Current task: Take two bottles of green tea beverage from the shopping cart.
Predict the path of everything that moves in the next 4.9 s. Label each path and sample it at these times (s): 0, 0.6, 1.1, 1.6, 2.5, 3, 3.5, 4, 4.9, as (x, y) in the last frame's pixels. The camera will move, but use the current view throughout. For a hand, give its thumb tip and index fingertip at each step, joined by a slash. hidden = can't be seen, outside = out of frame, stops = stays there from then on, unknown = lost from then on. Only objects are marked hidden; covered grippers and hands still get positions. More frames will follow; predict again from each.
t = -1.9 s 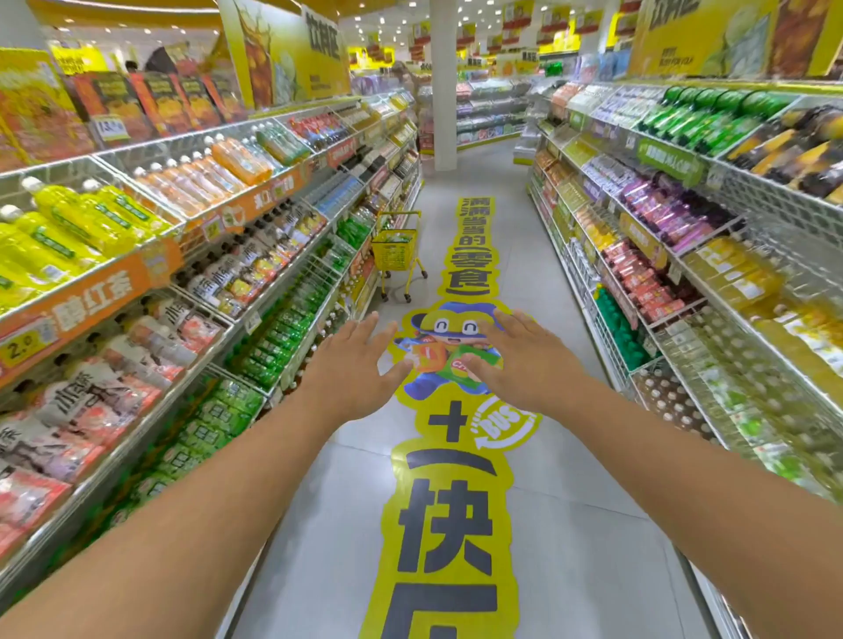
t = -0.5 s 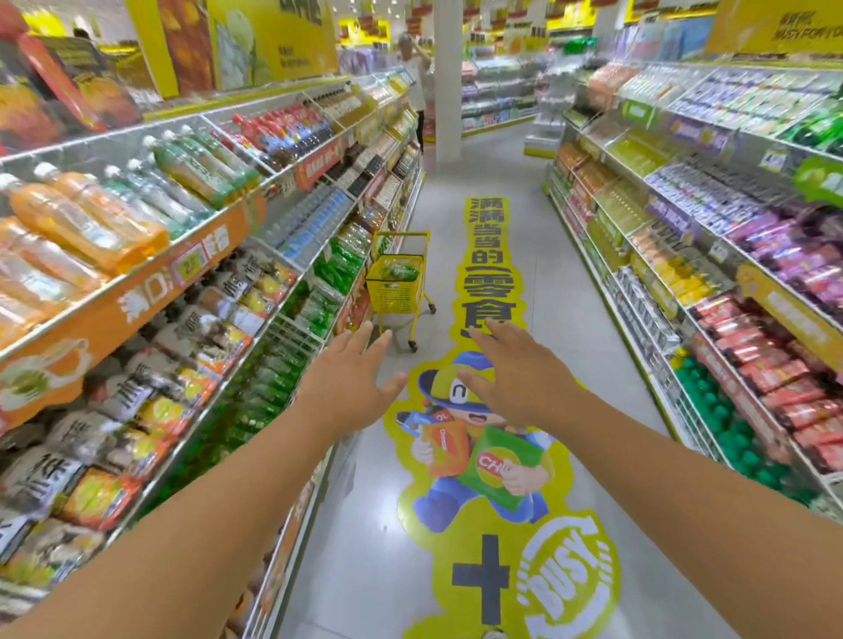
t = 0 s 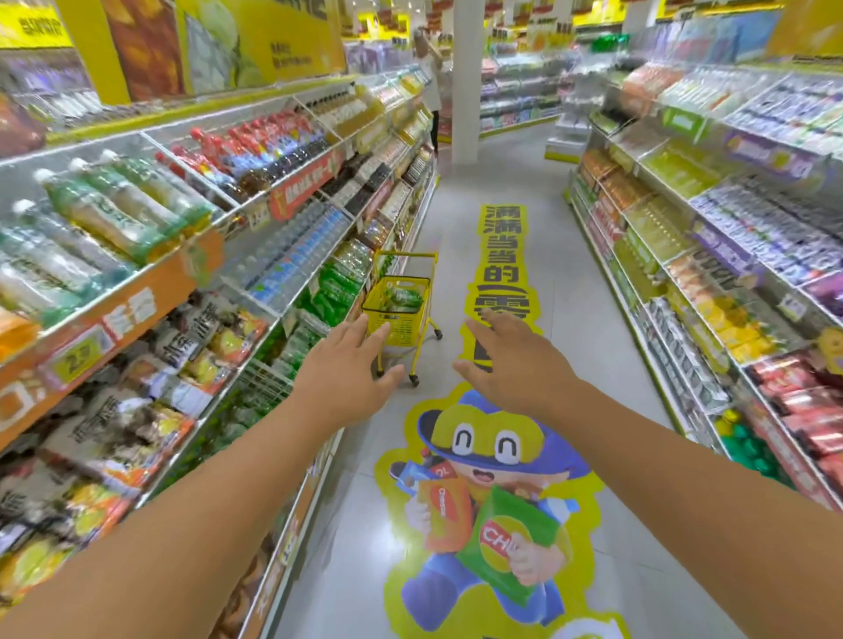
green tea bottle: hidden hidden hidden hidden (410, 295) (410, 295) (410, 295) (407, 295) (393, 276)
green tea bottle: hidden hidden hidden hidden (407, 289) (407, 289) (407, 289) (401, 293) (398, 271)
left hand: (403, 357)/(386, 311) (386, 245)/(378, 223) (409, 207)/(400, 192) (418, 188)/(408, 177) (393, 193)/(383, 187) (394, 229)/(381, 230) (398, 272)/(383, 275) (406, 292)/(392, 300) (394, 274)/(387, 277)
right hand: (456, 355)/(468, 312) (419, 246)/(429, 227) (430, 204)/(436, 189) (434, 187)/(437, 175) (402, 192)/(400, 184) (402, 229)/(397, 227) (401, 270)/(397, 268) (400, 291)/(398, 290) (395, 271)/(401, 271)

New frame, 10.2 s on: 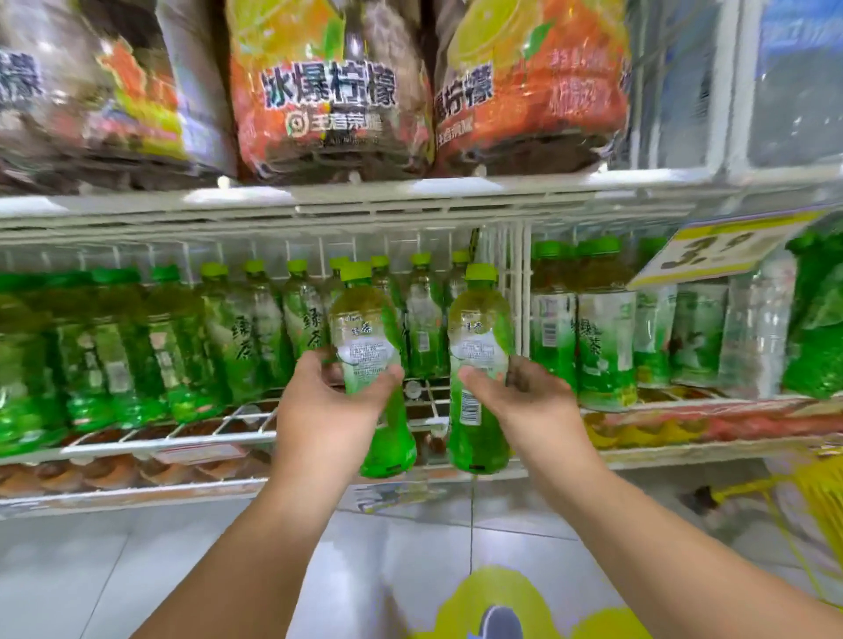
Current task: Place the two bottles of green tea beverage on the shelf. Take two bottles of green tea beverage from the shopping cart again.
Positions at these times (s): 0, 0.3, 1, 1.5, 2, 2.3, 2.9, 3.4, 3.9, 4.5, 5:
green tea bottle: (370, 370) (394, 313) (411, 321) (409, 319) (409, 322) (407, 330) (407, 330) (407, 330) hidden hidden hidden
green tea bottle: (479, 369) (463, 314) (454, 321) (450, 320) (451, 321) (452, 322) (452, 322) (452, 322) hidden hidden hidden
left hand: (399, 359)/(355, 351) (416, 311)/(363, 297) (428, 321)/(397, 319) (427, 327)/(389, 314) (428, 328)/(381, 307) (414, 331)/(370, 291) (384, 358)/(346, 284) (468, 439)/(393, 307) unknown
right hand: (460, 359)/(486, 381) (443, 310)/(470, 315) (437, 318)/(460, 326) (436, 320)/(459, 329) (435, 326)/(465, 326) (426, 323)/(464, 307) (426, 363)/(451, 302) (513, 428)/(544, 292) unknown

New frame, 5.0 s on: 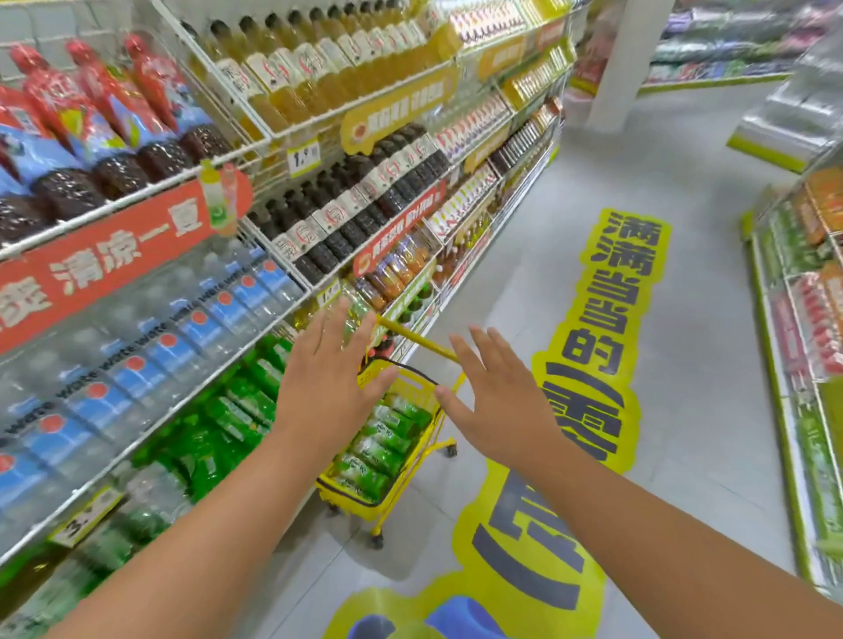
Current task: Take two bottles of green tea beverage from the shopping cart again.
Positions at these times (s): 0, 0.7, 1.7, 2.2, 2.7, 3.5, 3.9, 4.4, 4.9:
green tea bottle: (393, 422) (393, 422) (393, 422) (393, 422) (393, 422) (393, 422) (391, 423) (395, 417) (383, 398)
green tea bottle: (407, 408) (407, 408) (407, 408) (407, 408) (407, 408) (407, 408) (409, 413) (413, 419) (395, 393)
left hand: (394, 361)/(366, 311) (461, 273)/(428, 249) (388, 296)/(355, 295) (388, 354)/(360, 354) (381, 392)/(359, 397) (384, 399)/(359, 408) (384, 399)/(359, 406) (396, 397)/(367, 399) (378, 378)/(351, 381)
right hand: (441, 381)/(458, 339) (486, 283)/(484, 260) (402, 301)/(388, 284) (391, 358)/(378, 343) (384, 393)/(378, 375) (392, 401)/(389, 391) (399, 406)/(391, 400) (408, 420)/(400, 405) (392, 399)/(387, 390)

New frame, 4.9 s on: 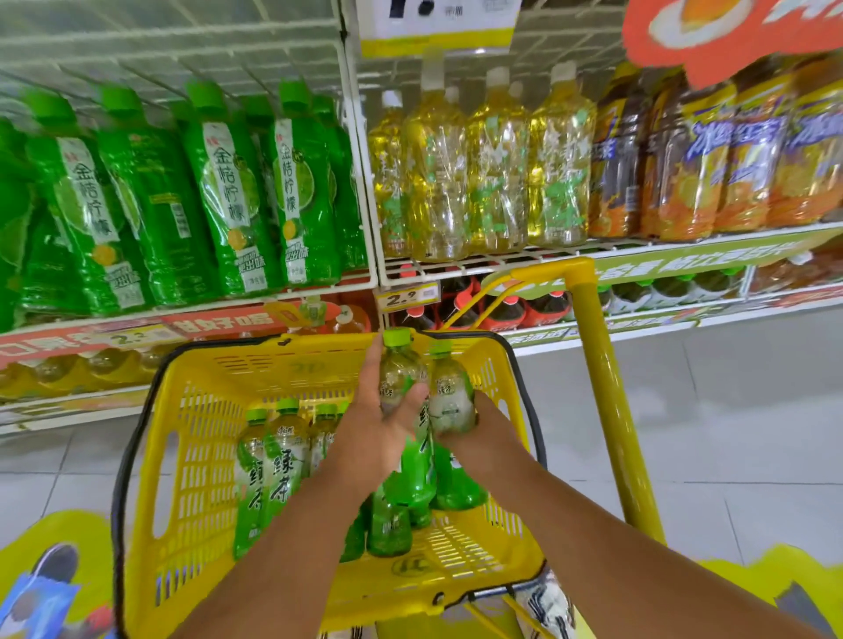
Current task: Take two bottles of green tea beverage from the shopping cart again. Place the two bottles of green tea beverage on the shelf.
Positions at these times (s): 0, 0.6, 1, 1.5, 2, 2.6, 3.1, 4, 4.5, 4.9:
green tea bottle: (406, 424) (406, 380) hidden hidden hidden hidden hidden hidden hidden hidden
green tea bottle: (452, 424) (529, 341) hidden hidden hidden hidden hidden hidden hidden hidden
left hand: (424, 385)/(375, 332) (426, 274)/(347, 248) unknown
right hand: (430, 436)/(443, 406) (472, 366)/(488, 290) unknown

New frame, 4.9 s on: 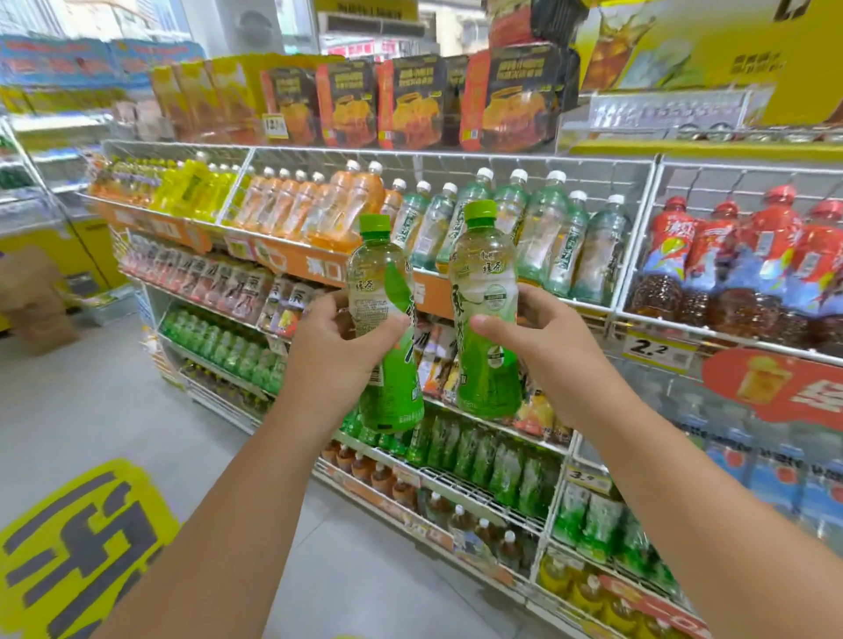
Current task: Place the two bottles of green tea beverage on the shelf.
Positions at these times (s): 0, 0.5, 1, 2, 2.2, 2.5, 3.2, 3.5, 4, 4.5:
green tea bottle: (385, 324) (337, 265) (397, 318) (437, 452) (447, 457) (453, 448) (470, 442) (469, 446) stops
green tea bottle: (485, 310) (422, 283) (462, 343) (469, 481) (473, 479) (481, 468) (490, 452) stops
left hand: (400, 310)/(379, 298) (351, 262)/(346, 249) (411, 322)/(408, 307) (445, 461)/(443, 441) (456, 463)/(449, 443) (465, 447)/(455, 436) (479, 443)/(467, 433) (477, 450)/(469, 442) (481, 452)/(472, 445) (471, 448)/(465, 423)
right hand: (471, 316)/(481, 290) (401, 285)/(439, 268) (442, 344)/(479, 335) (458, 485)/(476, 474) (464, 483)/(478, 474) (473, 465)/(490, 463) (482, 452)/(491, 451) (475, 453)/(489, 458) (481, 459)/(507, 453) (486, 461)/(500, 457)

